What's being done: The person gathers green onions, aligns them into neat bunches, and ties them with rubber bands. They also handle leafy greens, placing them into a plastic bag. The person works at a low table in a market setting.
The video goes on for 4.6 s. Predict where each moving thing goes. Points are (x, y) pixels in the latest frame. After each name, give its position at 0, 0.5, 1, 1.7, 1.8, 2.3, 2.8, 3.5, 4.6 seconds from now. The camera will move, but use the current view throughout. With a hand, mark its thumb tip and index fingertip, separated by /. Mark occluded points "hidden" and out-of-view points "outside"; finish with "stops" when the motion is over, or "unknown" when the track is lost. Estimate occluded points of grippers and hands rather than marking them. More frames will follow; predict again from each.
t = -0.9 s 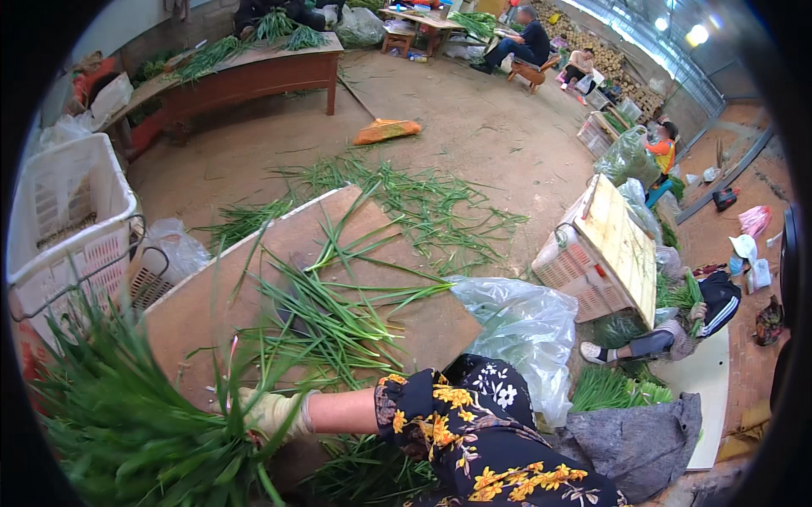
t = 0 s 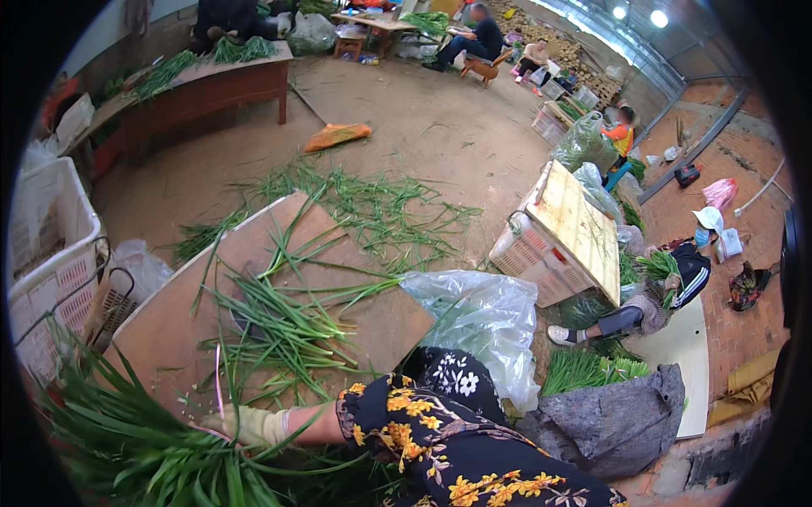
tied bunch of green onions: (159, 450) (131, 440) (179, 448) (173, 438) (173, 439) (157, 446) (165, 434) (171, 415) (139, 399)
pink plastic string: (218, 387) (216, 418) (215, 454) (206, 458) (204, 459) (173, 478) (195, 461) outside (162, 490)
left hand: (229, 444)/(207, 418) (230, 456)/(215, 427) (166, 487)/(187, 464) (155, 473)/(171, 463) (155, 471)/(170, 462) (191, 499)/(134, 475) (209, 500)/(148, 471) (210, 474)/(149, 465) (164, 442)/(120, 437)
right hand: (230, 452)/(193, 425) (247, 479)/(208, 455) outside/(242, 489) outside outside/(247, 499) (186, 487)/(167, 474) (221, 455)/(225, 442) outside (169, 477)/(179, 487)

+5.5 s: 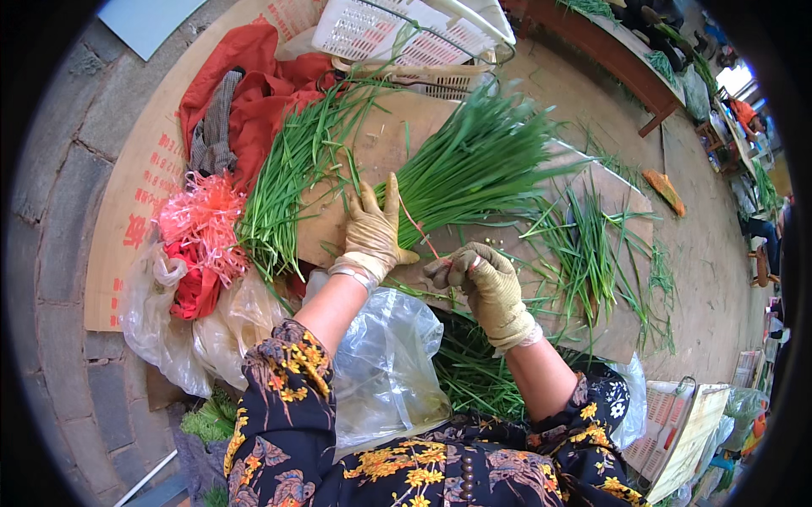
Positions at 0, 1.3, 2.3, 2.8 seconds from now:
tied bunch of green onions: (457, 171) (487, 186) (497, 201) (493, 196)
pink plastic string: (424, 237) (434, 193) (446, 256) (445, 256)
left hand: (411, 258)/(385, 173) (427, 231)/(430, 164) (432, 233)/(422, 184) (439, 232)/(422, 190)
right hand: (467, 256)/(454, 274) (441, 152)/(446, 149) (412, 316)/(412, 314) (421, 340)/(431, 337)

